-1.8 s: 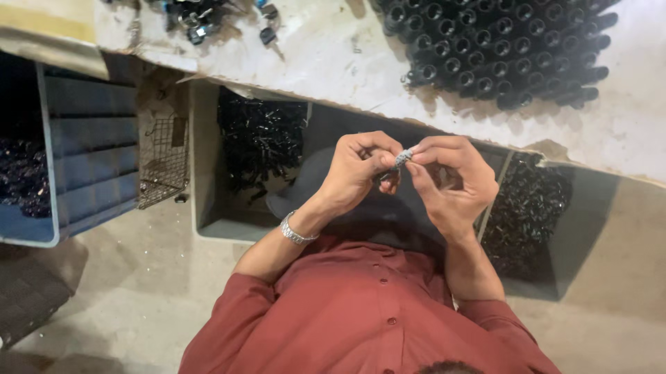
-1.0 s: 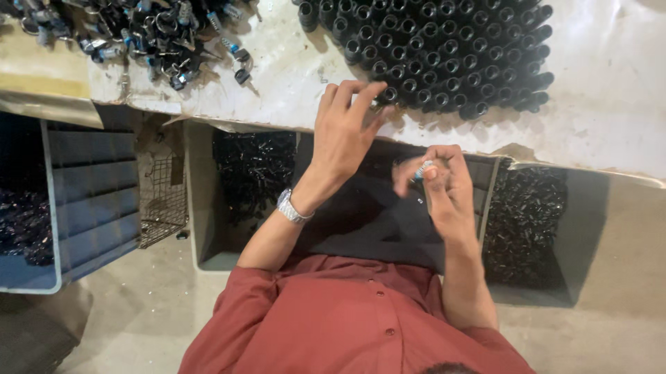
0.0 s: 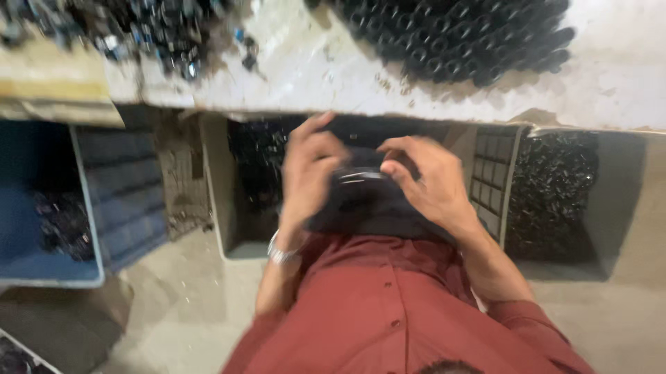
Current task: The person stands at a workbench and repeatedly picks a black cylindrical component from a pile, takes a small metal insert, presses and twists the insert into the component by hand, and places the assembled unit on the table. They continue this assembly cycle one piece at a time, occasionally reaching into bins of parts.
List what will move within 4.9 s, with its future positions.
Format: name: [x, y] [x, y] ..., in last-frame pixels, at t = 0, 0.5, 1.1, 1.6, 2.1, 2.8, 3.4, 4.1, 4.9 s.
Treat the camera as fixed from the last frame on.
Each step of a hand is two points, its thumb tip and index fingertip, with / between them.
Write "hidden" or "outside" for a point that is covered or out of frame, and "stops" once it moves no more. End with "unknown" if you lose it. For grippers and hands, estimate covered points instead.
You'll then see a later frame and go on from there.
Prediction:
grey lock core with blue band and keys: [245, 42] [238, 32] [347, 133] [361, 131] [438, 153] [418, 131] [347, 155] hidden hidden
black cylindrical lock housing: hidden hidden hidden hidden hidden [390, 130] [318, 157] hidden hidden
grey lock core with blue band and keys: hidden hidden hidden hidden hidden hidden hidden [273, 2] [394, 135]
left hand: [330, 160]/[336, 142] [262, 30]/[238, 38] [351, 150]/[339, 134] [341, 155]/[349, 130] [319, 33]/[298, 5] [393, 135]/[385, 115] [303, 141]/[302, 107] [280, 23]/[270, 9] [386, 143]/[389, 142]
right hand: [391, 160]/[397, 148] [425, 124]/[427, 119] [367, 116]/[367, 108] [387, 126]/[392, 107] [447, 152]/[440, 145] [422, 143]/[423, 135] [383, 161]/[387, 137] [444, 114]/[451, 109] [404, 141]/[409, 135]

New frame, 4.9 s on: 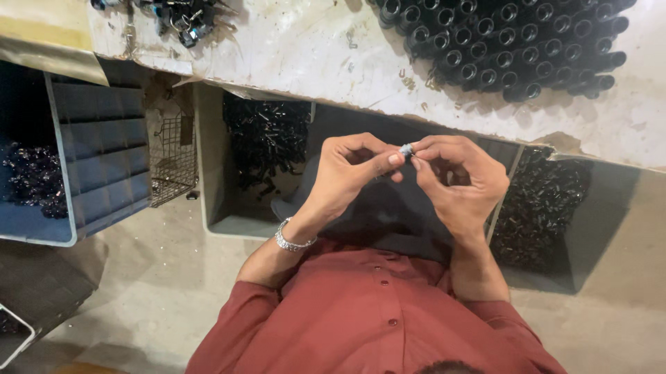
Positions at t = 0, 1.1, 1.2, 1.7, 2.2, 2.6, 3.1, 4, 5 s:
grey lock core with blue band and keys: [405, 151] [425, 146] [421, 151] [406, 158] [403, 166] [383, 165] [393, 133] [426, 138] [441, 138]
black cylindrical lock housing: hidden [418, 120] [425, 139] [412, 141] [398, 143] [388, 145] [388, 121] [389, 72] [389, 72]
left hand: [395, 158]/[398, 157] [381, 134]/[408, 88] [392, 150]/[419, 103] [393, 145]/[395, 131] [394, 161]/[404, 164] [376, 146]/[339, 99] [379, 124]/[408, 89] [408, 142]/[417, 126] [403, 109]/[397, 105]
right hand: [415, 159]/[422, 155] [442, 157]/[435, 147] [432, 160]/[434, 155] [407, 168]/[423, 177] [406, 165]/[432, 168] [393, 171]/[408, 161] [401, 147]/[409, 136] [440, 142]/[414, 149] [460, 148]/[443, 171]

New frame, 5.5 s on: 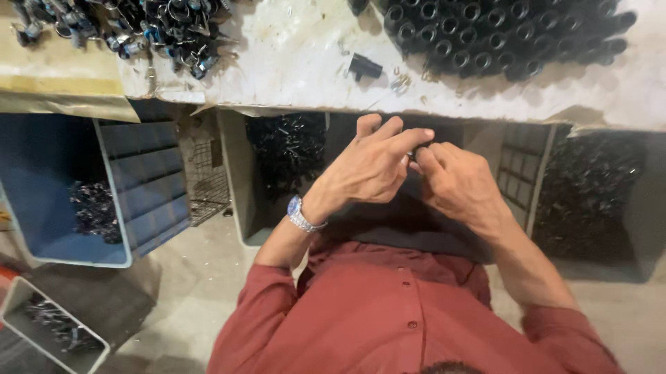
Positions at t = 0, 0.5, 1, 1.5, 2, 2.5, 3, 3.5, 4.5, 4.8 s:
black cylindrical lock housing: [365, 68] [365, 68] [365, 68] [376, 85] [375, 96] [360, 112] [360, 113] [371, 113] hidden hidden
grey lock core with blue band and keys: hidden hidden hidden [375, 78] [422, 109] [392, 100] [390, 101] [398, 98] hidden hidden
left hand: [399, 168]/[423, 139] [279, 146]/[296, 127] [342, 103]/[372, 65] [403, 93]/[388, 81] [399, 109]/[391, 83] [394, 117]/[383, 92] [395, 117]/[381, 97] [397, 118]/[384, 95] outside outside
right hand: [420, 168]/[424, 163] [398, 123]/[404, 107] [412, 122]/[414, 112] [431, 109]/[440, 103] [431, 115]/[436, 112] [395, 108]/[395, 100] [391, 107]/[394, 99] [401, 108]/[395, 91] [469, 130]/[469, 125] [449, 125]/[442, 105]

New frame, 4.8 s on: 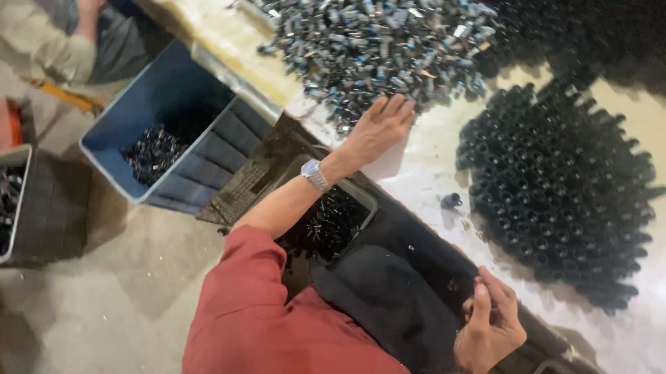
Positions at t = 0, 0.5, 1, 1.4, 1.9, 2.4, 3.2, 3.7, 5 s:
black cylindrical lock housing: [451, 202] [451, 202] [451, 202] [451, 202] [451, 202] [428, 268] hidden hidden hidden
grey lock core with blue band and keys: hidden [435, 245] [455, 257] [455, 261] [457, 293] [459, 278] [433, 308] hidden hidden
left hand: [399, 124]/[408, 110] [439, 236]/[443, 238] [437, 257]/[440, 264] [440, 265]/[445, 267] [425, 209]/[424, 186] [441, 281]/[424, 267] [418, 304]/[447, 298] [350, 208]/[362, 209] [384, 68]/[369, 43]
right hand: [482, 284]/[485, 267] [471, 257]/[476, 256] [464, 267]/[466, 265] [459, 273]/[463, 273] [463, 301]/[462, 293] [467, 295]/[464, 274] [435, 304]/[447, 322] [437, 258]/[471, 234] [475, 276]/[481, 271]

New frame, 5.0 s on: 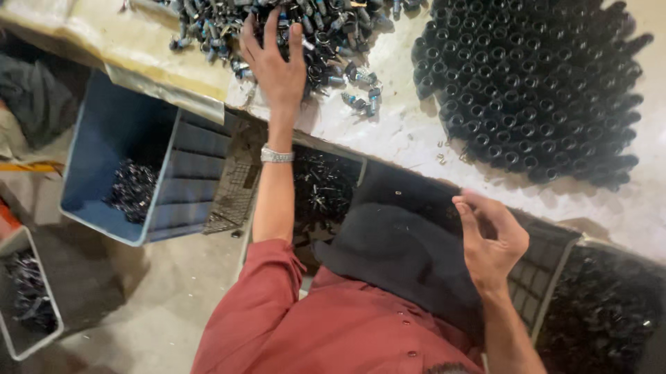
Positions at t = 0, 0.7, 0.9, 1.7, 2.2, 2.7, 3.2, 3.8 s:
grey lock core with blue band and keys: hidden [387, 109] [399, 145] [440, 213] [449, 212] [459, 214] [482, 221] [444, 217]
left hand: [300, 21]/outside [390, 113]/[384, 102] [397, 151]/[398, 136] [428, 205]/[438, 211] [437, 206]/[437, 213] [445, 209]/[445, 218] [444, 149]/[436, 126] [445, 211]/[452, 198]
right hand: [462, 201]/[466, 195] [462, 208]/[464, 203] [456, 209]/[461, 204] [450, 215]/[460, 215] [462, 219]/[472, 219] [466, 222]/[475, 221] [485, 228]/[490, 216] [456, 228]/[459, 223]

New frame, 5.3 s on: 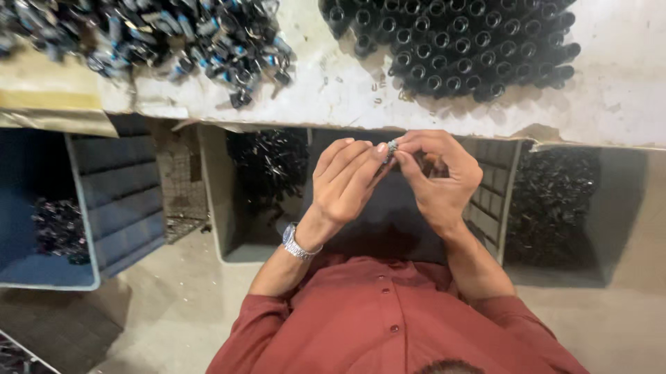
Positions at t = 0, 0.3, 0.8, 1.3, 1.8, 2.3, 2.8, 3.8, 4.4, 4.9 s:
grey lock core with blue band and keys: [391, 149] [392, 150] [443, 142] [398, 149] [378, 175] hidden hidden hidden hidden hidden
black cylindrical lock housing: hidden hidden hidden [391, 147] [367, 177] hidden hidden hidden hidden hidden
grey lock core with blue band and keys: hidden hidden hidden hidden hidden hidden [307, 73] [439, 147] [433, 144] hidden
left hand: [387, 153]/[380, 146] [378, 163]/[382, 153] [365, 62]/[349, 45] [394, 158]/[406, 122] [380, 188]/[378, 142] [274, 95]/[268, 66] [322, 76]/[294, 71] [385, 103]/[379, 102] [389, 157]/[407, 125] [378, 169]/[393, 132]
right hand: [400, 153]/[408, 147] [401, 152]/[409, 148] [449, 148]/[440, 135] [411, 157]/[410, 155] [387, 162]/[393, 157] [390, 141]/[391, 135] [403, 142]/[406, 135] [449, 154]/[445, 140] [437, 164]/[431, 145] [385, 181]/[391, 170]

